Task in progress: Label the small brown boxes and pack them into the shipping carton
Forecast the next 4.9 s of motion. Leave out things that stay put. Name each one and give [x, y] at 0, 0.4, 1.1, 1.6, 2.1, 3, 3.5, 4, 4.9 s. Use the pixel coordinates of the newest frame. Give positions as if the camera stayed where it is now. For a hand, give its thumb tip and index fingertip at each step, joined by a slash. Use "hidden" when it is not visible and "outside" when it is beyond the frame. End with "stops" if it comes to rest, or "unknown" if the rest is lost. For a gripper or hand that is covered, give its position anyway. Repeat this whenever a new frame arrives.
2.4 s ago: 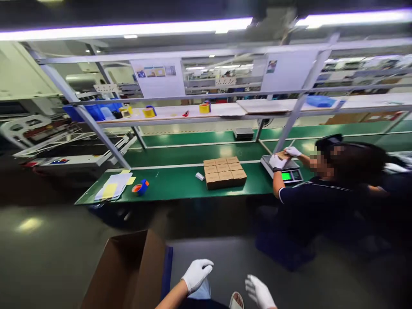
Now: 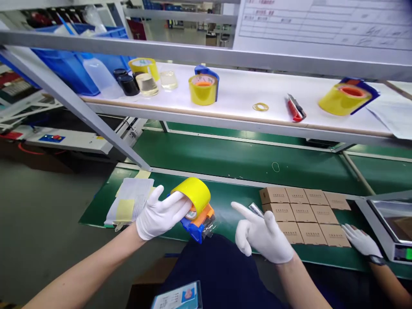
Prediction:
orange and blue tape dispenser with yellow tape: [196, 207] [198, 199] [195, 204] [187, 199] [185, 191] [166, 204] stops
block of small brown boxes: [303, 216] [303, 216] [303, 216] [303, 216] [303, 216] [303, 216] [303, 216] [303, 216] [294, 213]
left hand: [177, 203]/[191, 206] [180, 195]/[194, 199] [180, 204]/[193, 207] [176, 204]/[190, 204] [187, 200]/[183, 198] [241, 211]/[244, 202] unknown
right hand: [268, 210]/[231, 205] [220, 254]/[222, 211] [262, 225]/[227, 210] [279, 216]/[243, 205] [288, 219]/[246, 209] [279, 233]/[265, 233] [318, 238]/[307, 236] [313, 228]/[304, 226] [316, 221]/[323, 215]

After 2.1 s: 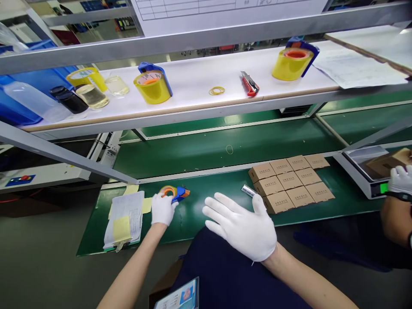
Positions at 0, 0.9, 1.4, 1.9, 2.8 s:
orange and blue tape dispenser with yellow tape: [174, 194] [161, 212] stops
left hand: [177, 203]/[172, 201] [233, 196]/[234, 187] unknown
right hand: [257, 192]/[217, 195] [265, 206]/[255, 210] [303, 200]/[294, 201] [298, 192]/[291, 193] [301, 185]/[307, 178]

